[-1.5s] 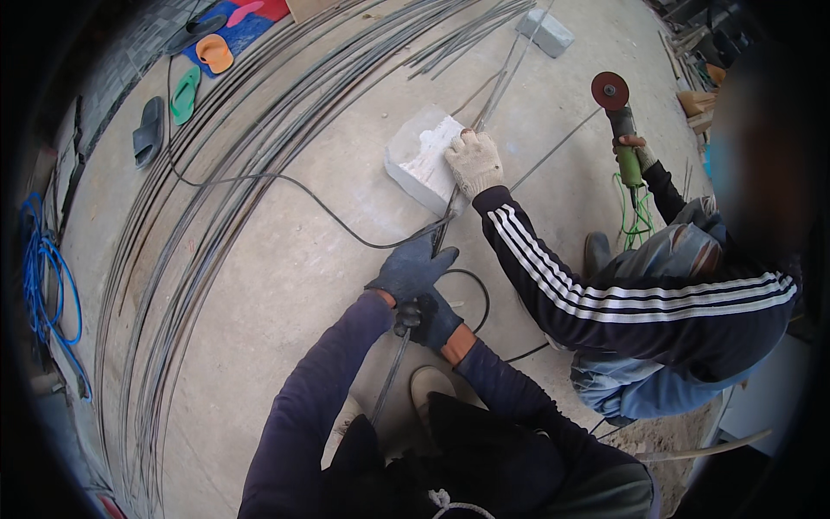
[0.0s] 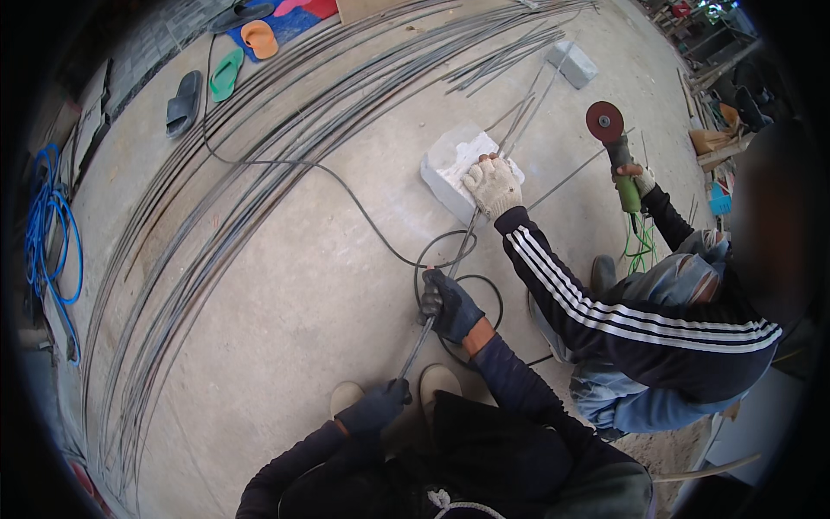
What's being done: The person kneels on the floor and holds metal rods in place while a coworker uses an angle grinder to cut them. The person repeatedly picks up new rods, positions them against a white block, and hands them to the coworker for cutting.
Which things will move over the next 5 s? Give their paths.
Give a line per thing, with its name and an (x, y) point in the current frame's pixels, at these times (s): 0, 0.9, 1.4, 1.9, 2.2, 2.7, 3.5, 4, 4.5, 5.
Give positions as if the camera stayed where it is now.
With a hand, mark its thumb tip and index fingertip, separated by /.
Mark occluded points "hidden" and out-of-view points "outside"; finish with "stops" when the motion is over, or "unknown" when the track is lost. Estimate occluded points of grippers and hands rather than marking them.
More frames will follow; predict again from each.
pair of long metal rods: (428, 324) (430, 329) (435, 331) (435, 339) (437, 347) (442, 342) (437, 342) (441, 336) (439, 344) (440, 348)
left hand: (405, 386)/(411, 391) (406, 382)/(412, 403) (403, 394)/(408, 400) (394, 454)/(394, 434) (395, 456)/(395, 446) (397, 435)/(407, 440) (393, 439)/(401, 443) stops
right hand: (433, 267)/(440, 288) (435, 262)/(438, 281) (438, 262)/(434, 276) (437, 268)/(442, 283) (440, 269)/(441, 283) (448, 259)/(453, 267) (450, 258)/(447, 261) stops

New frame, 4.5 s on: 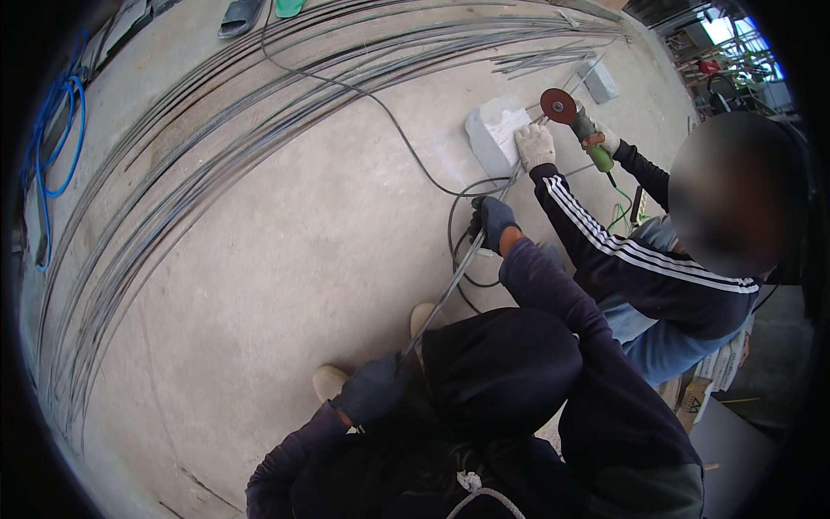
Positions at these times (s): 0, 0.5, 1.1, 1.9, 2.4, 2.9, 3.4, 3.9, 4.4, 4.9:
pair of long metal rods: (459, 272) (460, 277) (457, 298) (310, 462) (307, 463) (460, 282) stops
left hand: (405, 367)/(399, 365) (411, 365)/(404, 369) (415, 354)/(415, 361) (424, 348)/(426, 346) (424, 344)/(425, 344) (426, 346)/(425, 349) (424, 349)/(423, 350) stops
right hand: (477, 202)/(471, 205) (478, 202)/(473, 206) (488, 195)/(488, 199) (488, 176)/(490, 192) (488, 177)/(491, 193) (488, 179)/(490, 195) stops

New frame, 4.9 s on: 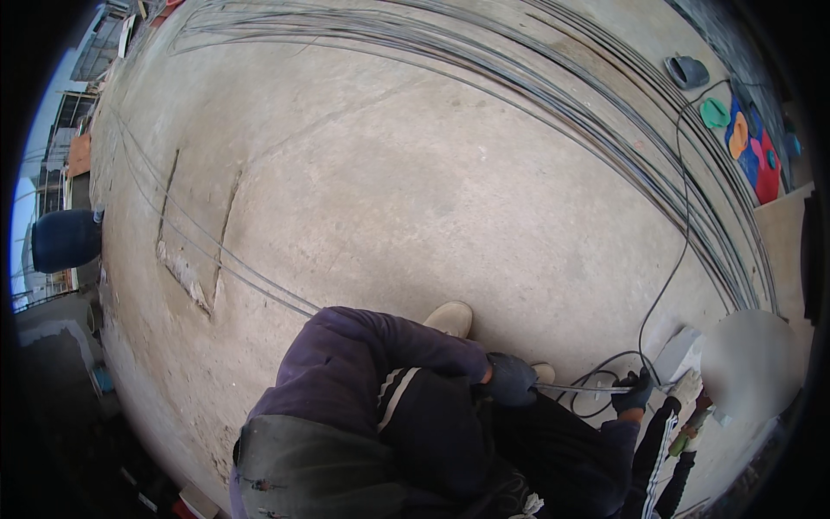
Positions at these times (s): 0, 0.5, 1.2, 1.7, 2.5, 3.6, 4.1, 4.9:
pair of long metal rods: (568, 388) (562, 382) (550, 371) (535, 358) (566, 373) (572, 368) (548, 374) (654, 359)
left hand: (533, 399)/(522, 386) (529, 392)/(512, 387) (504, 370)/(498, 363) (503, 361)/(493, 357) (370, 303)/(367, 283) (522, 379)/(524, 359) (348, 279)/(337, 260) (452, 197)/(436, 182)
right hand: (644, 370)/(635, 369) (637, 365)/(630, 366) (581, 368)/(569, 369) (552, 393)/(545, 389) (564, 352)/(551, 364) (593, 357)/(582, 366) (625, 375)/(607, 391) (713, 390)/(705, 395)

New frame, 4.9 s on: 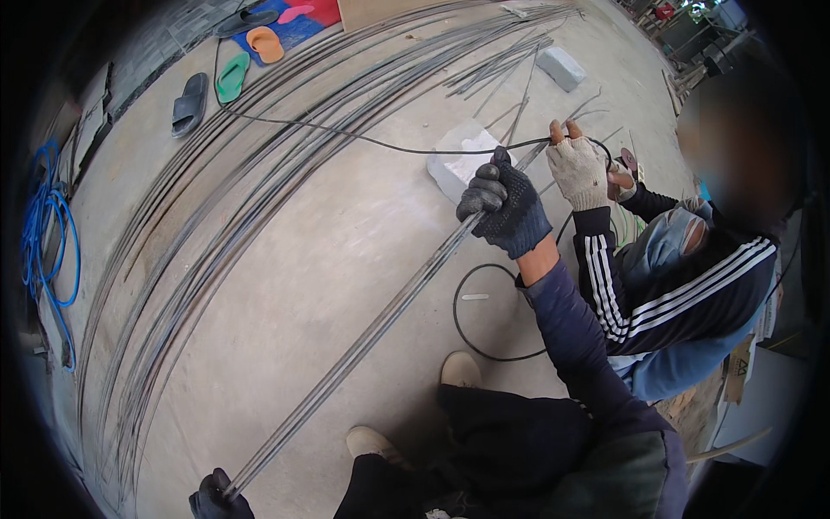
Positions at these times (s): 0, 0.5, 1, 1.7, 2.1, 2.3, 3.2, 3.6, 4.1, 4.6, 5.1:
pair of long metal rods: (383, 322) (375, 297) (369, 286) (362, 295) (356, 298) (344, 290) (350, 302) (371, 268) (369, 255) (340, 237) (342, 239)
left hand: (223, 476)/(215, 481) (279, 420)/(267, 427) (272, 425)/(261, 435) (272, 436)/(265, 451) (279, 422)/(269, 434) (268, 400)/(263, 406) (307, 368)/(302, 371) (364, 293)/(359, 302) (365, 267)/(353, 275) (337, 248)/(327, 253) (339, 252)/(327, 259)
right hand: (501, 149)/(499, 172) (446, 195)/(449, 198) (427, 187)/(428, 191) (422, 195)/(412, 201) (407, 211)/(394, 225) (397, 214)/(386, 222) (392, 227)/(384, 230) (389, 225)/(382, 230) (452, 286)/(453, 289) (480, 301)/(483, 291) (484, 301)/(489, 296)

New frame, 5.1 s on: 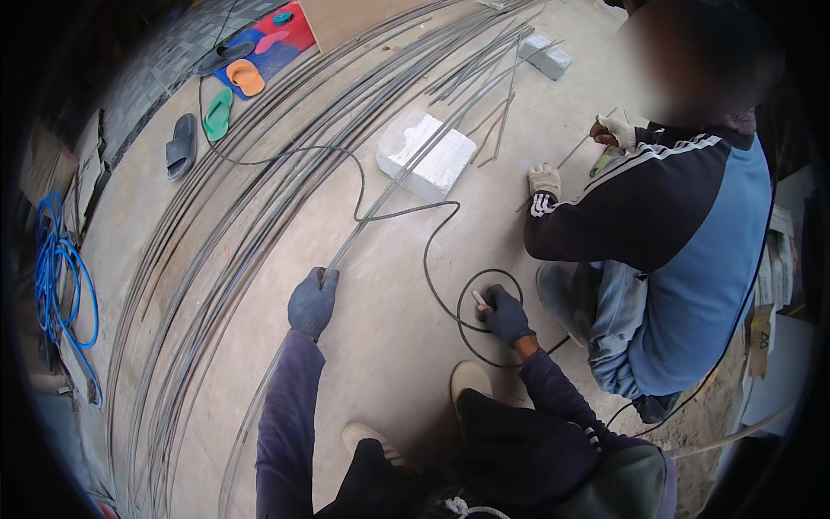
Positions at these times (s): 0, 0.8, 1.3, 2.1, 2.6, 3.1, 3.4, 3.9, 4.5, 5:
white chalk stick: (479, 298) (449, 293) (425, 280) (383, 258) (378, 254) stops
right hand: (483, 304)/(489, 299) (454, 300)/(457, 290) (454, 205)/(456, 189) (390, 263)/(391, 257) (385, 261)/(386, 254) stops

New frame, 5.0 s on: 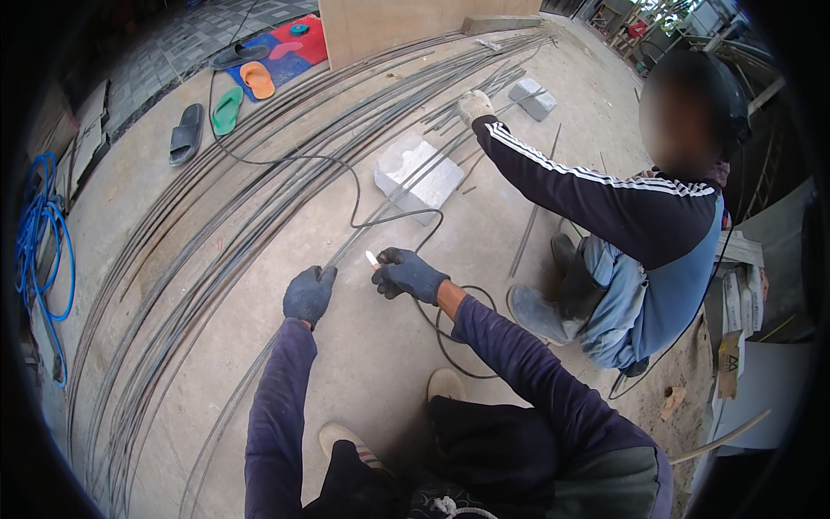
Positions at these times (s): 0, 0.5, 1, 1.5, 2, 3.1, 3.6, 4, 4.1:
white chalk stick: (372, 259) (372, 259) (371, 258) (372, 258) (387, 238) (435, 196) (455, 197) (443, 188) (439, 187)
right hand: (376, 268)/(376, 264) (375, 269)/(377, 264) (376, 267)/(377, 263) (376, 268)/(376, 263) (389, 250)/(391, 246) (435, 206)/(435, 206) (454, 188)/(452, 185) (445, 180)/(441, 177) (441, 179)/(438, 175)

